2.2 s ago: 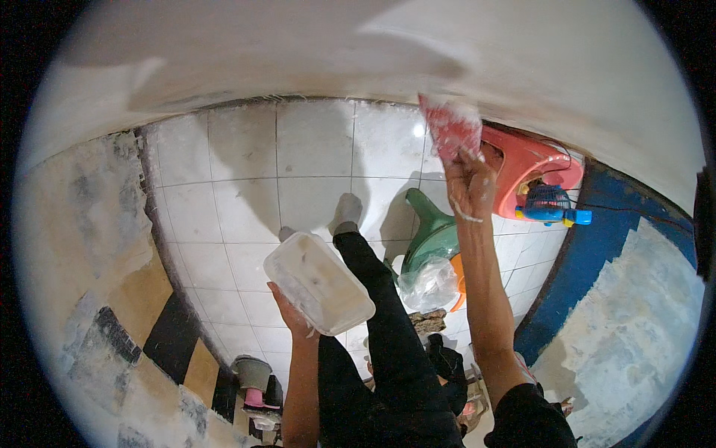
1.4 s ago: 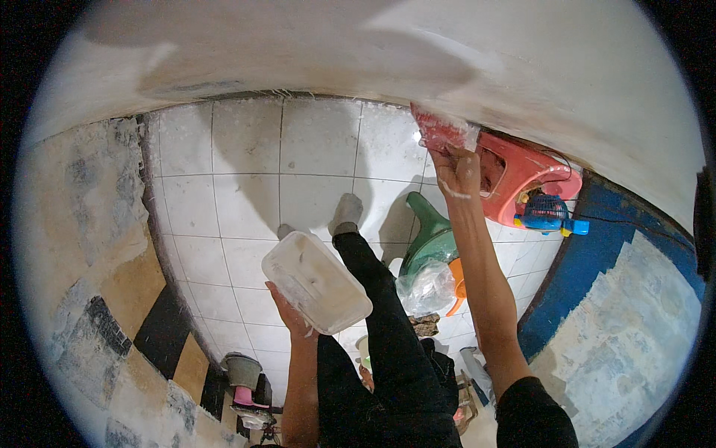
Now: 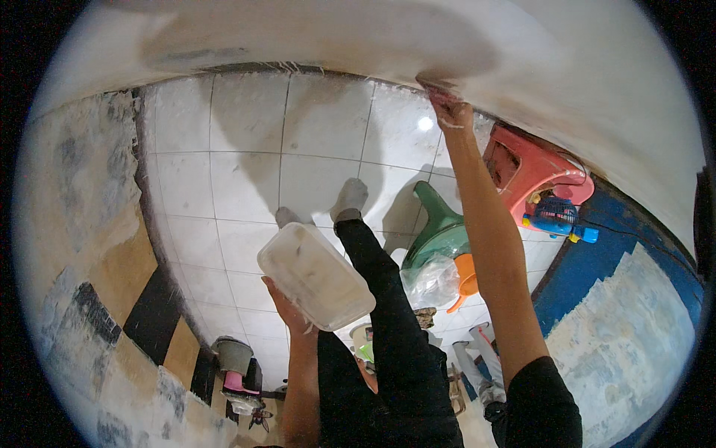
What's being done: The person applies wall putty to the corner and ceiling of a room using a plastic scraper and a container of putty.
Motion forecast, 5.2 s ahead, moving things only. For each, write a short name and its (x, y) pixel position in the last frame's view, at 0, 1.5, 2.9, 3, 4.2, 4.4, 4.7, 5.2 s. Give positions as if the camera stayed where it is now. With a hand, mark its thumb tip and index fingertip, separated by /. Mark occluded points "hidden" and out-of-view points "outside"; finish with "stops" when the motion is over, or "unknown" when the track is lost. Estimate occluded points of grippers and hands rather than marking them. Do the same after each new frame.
red plastic scraper: (440, 96) (449, 99) (509, 108) (519, 103) (458, 60) (496, 42) (358, 113) (357, 69)
translucent plastic putty container: (317, 276) (318, 272) (320, 287) (309, 289) (278, 312) (271, 317) (244, 325) (245, 320)
left hand: (264, 282)/(283, 256) (266, 275)/(286, 252) (261, 289)/(283, 262) (252, 292)/(273, 265) (225, 320)/(246, 290) (212, 324)/(233, 289) (194, 334)/(210, 299) (199, 327)/(218, 297)
right hand: (458, 85)/(444, 72) (465, 98)/(449, 87) (524, 108)/(506, 86) (542, 110)/(529, 99) (487, 64)/(462, 50) (535, 67)/(512, 43) (372, 105)/(360, 90) (374, 72)/(359, 60)

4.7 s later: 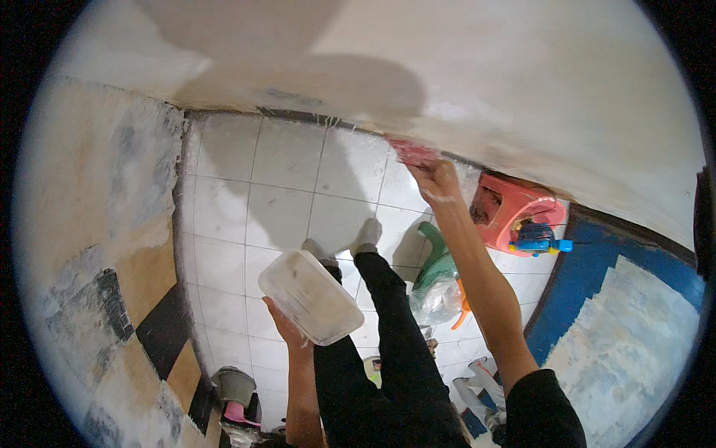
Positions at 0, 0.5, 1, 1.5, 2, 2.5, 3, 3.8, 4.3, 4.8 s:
red plastic scraper: (412, 151) (411, 126) (447, 107) (427, 137) (400, 142) (397, 144) (362, 149) (322, 169) (221, 172) (212, 185)
translucent plastic putty container: (311, 297) (305, 300) (316, 288) (326, 284) (337, 280) (347, 276) (340, 270) (258, 214) (232, 176) (259, 172)
right hand: (420, 147)/(413, 139) (421, 129)/(412, 121) (459, 119)/(451, 105) (444, 127)/(437, 117) (421, 134)/(405, 123) (405, 139)/(402, 128) (366, 150)/(362, 138) (344, 186)/(347, 170) (225, 179)/(216, 151) (223, 194)/(221, 172)

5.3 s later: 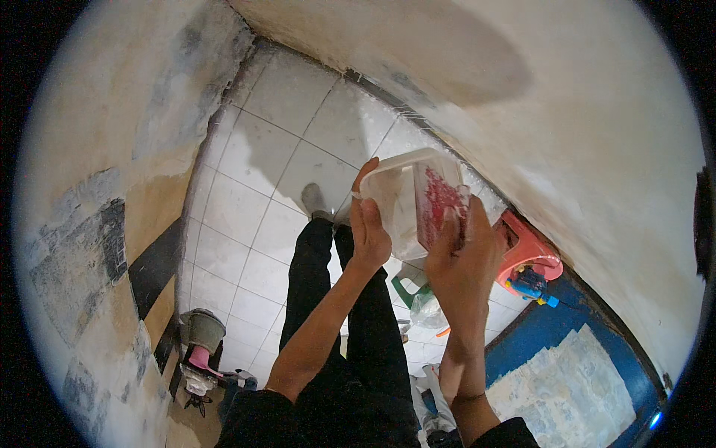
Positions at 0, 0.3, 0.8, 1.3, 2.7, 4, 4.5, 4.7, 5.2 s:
red plastic scraper: (440, 204) (456, 201) (404, 212) (390, 216) (423, 193) (394, 222) (435, 221) (438, 213) (430, 210)
translucent plastic putty container: (409, 202) (411, 202) (419, 207) (413, 209) (398, 203) (378, 192) (395, 193) (405, 188) (420, 209)
left hand: (363, 199)/(375, 164) (364, 195)/(377, 164) (361, 197)/(381, 167) (354, 199)/(370, 169) (342, 212)/(358, 180) (321, 207)/(329, 178) (332, 198)/(345, 169) (346, 184)/(360, 161) (373, 181)/(400, 163)
right hand: (451, 216)/(451, 201) (459, 224)/(466, 198) (418, 240)/(414, 220) (408, 243)/(406, 223) (411, 242)/(423, 191) (415, 262)/(406, 230) (440, 235)/(436, 208) (443, 232)/(452, 209) (445, 215)/(451, 206)

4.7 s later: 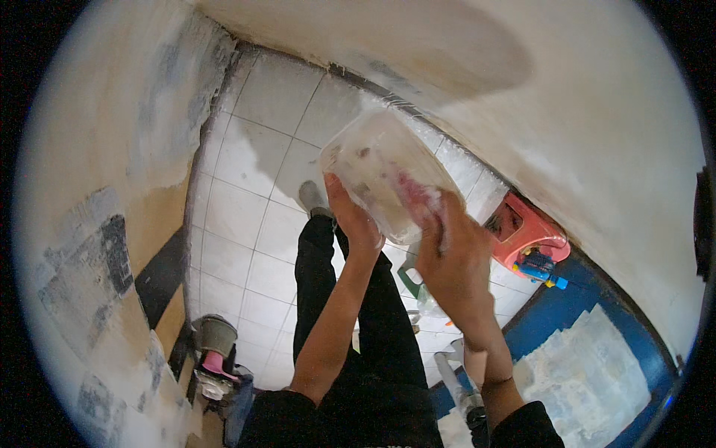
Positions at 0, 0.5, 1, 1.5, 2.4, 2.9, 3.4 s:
red plastic scraper: (418, 198) (413, 196) (422, 203) (416, 214) (396, 140) (431, 92) (397, 111)
translucent plastic putty container: (389, 176) (405, 196) (413, 203) (405, 205) (295, 179) (250, 189) (257, 195)
left hand: (326, 177)/(342, 152) (353, 172)/(382, 150) (372, 181)/(389, 157) (364, 186)/(376, 162) (248, 175)/(269, 159) (202, 186)/(225, 168) (213, 193)/(233, 179)
right hand: (426, 218)/(433, 193) (430, 201)/(435, 191) (441, 201)/(435, 189) (438, 206)/(434, 197) (416, 146)/(408, 136) (440, 83)/(430, 76) (407, 103)/(402, 94)

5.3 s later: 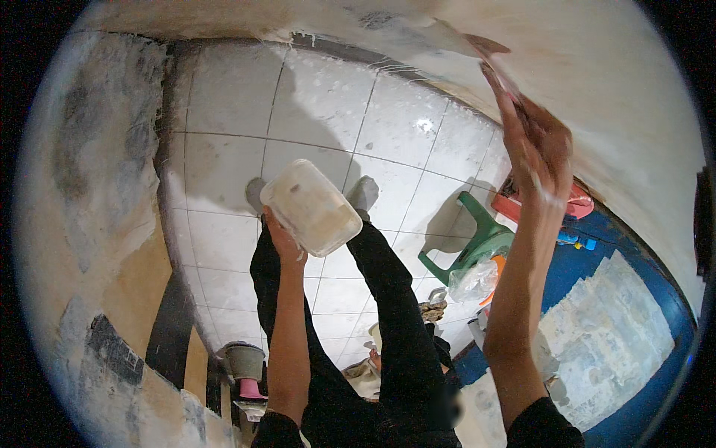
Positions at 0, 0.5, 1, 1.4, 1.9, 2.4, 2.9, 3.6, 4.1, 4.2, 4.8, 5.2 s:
red plastic scraper: (494, 67) (500, 65) (466, 64) (474, 70) (477, 77) (457, 65) (425, 90) (437, 108) (449, 109) (452, 101) (460, 100) (446, 104)
translucent plastic putty container: (311, 207) (317, 208) (316, 207) (322, 204) (327, 205) (331, 205) (332, 202) (319, 206) (322, 207) (332, 200) (338, 201) (330, 210)
right hand: (525, 97)/(504, 65) (518, 86)/(496, 67) (490, 67)/(480, 52) (496, 80)/(485, 65) (504, 82)/(490, 68) (479, 66)/(466, 54) (444, 73)/(424, 62) (457, 106)/(440, 97) (463, 107)/(445, 97) (474, 93)/(458, 84) (472, 93)/(465, 82) (468, 99)/(454, 86)

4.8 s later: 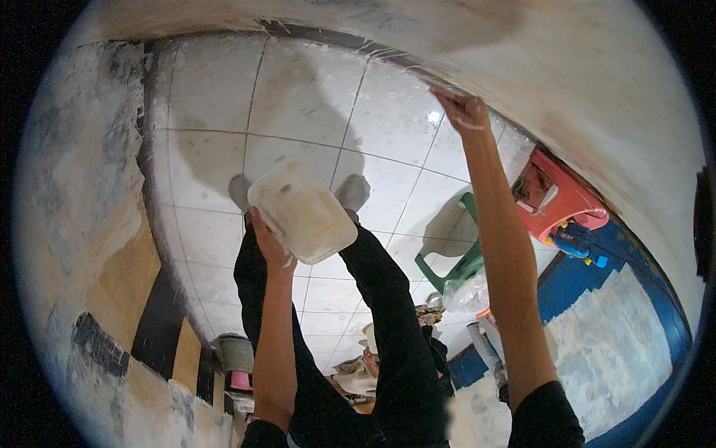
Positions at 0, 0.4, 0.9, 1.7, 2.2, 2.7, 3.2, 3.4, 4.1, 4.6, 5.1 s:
red plastic scraper: (450, 92) (426, 96) (419, 91) (363, 90) (357, 53) (325, 27) (301, 33) (289, 60) (147, 258) (63, 284) (60, 258)
translucent plastic putty container: (302, 212) (294, 221) (289, 225) (277, 225) (267, 224) (262, 221) (243, 222) (243, 222) (142, 227) (108, 238) (126, 207)
left hand: (254, 209)/(273, 188) (246, 220)/(263, 198) (242, 224)/(257, 203) (228, 223)/(251, 204) (219, 221)/(243, 201) (215, 221)/(237, 200) (199, 226)/(220, 203) (198, 225)/(218, 202) (94, 233)/(129, 171) (70, 239)/(96, 176) (79, 230)/(108, 171)
right hand: (463, 83)/(455, 70) (452, 89)/(436, 73) (440, 79)/(420, 67) (383, 92)/(364, 75) (380, 47)/(367, 32) (359, 16)/(342, 7) (300, 43)/(301, 30) (296, 37)/(292, 30) (180, 316)/(174, 291) (82, 324)/(51, 271) (70, 289)/(54, 232)

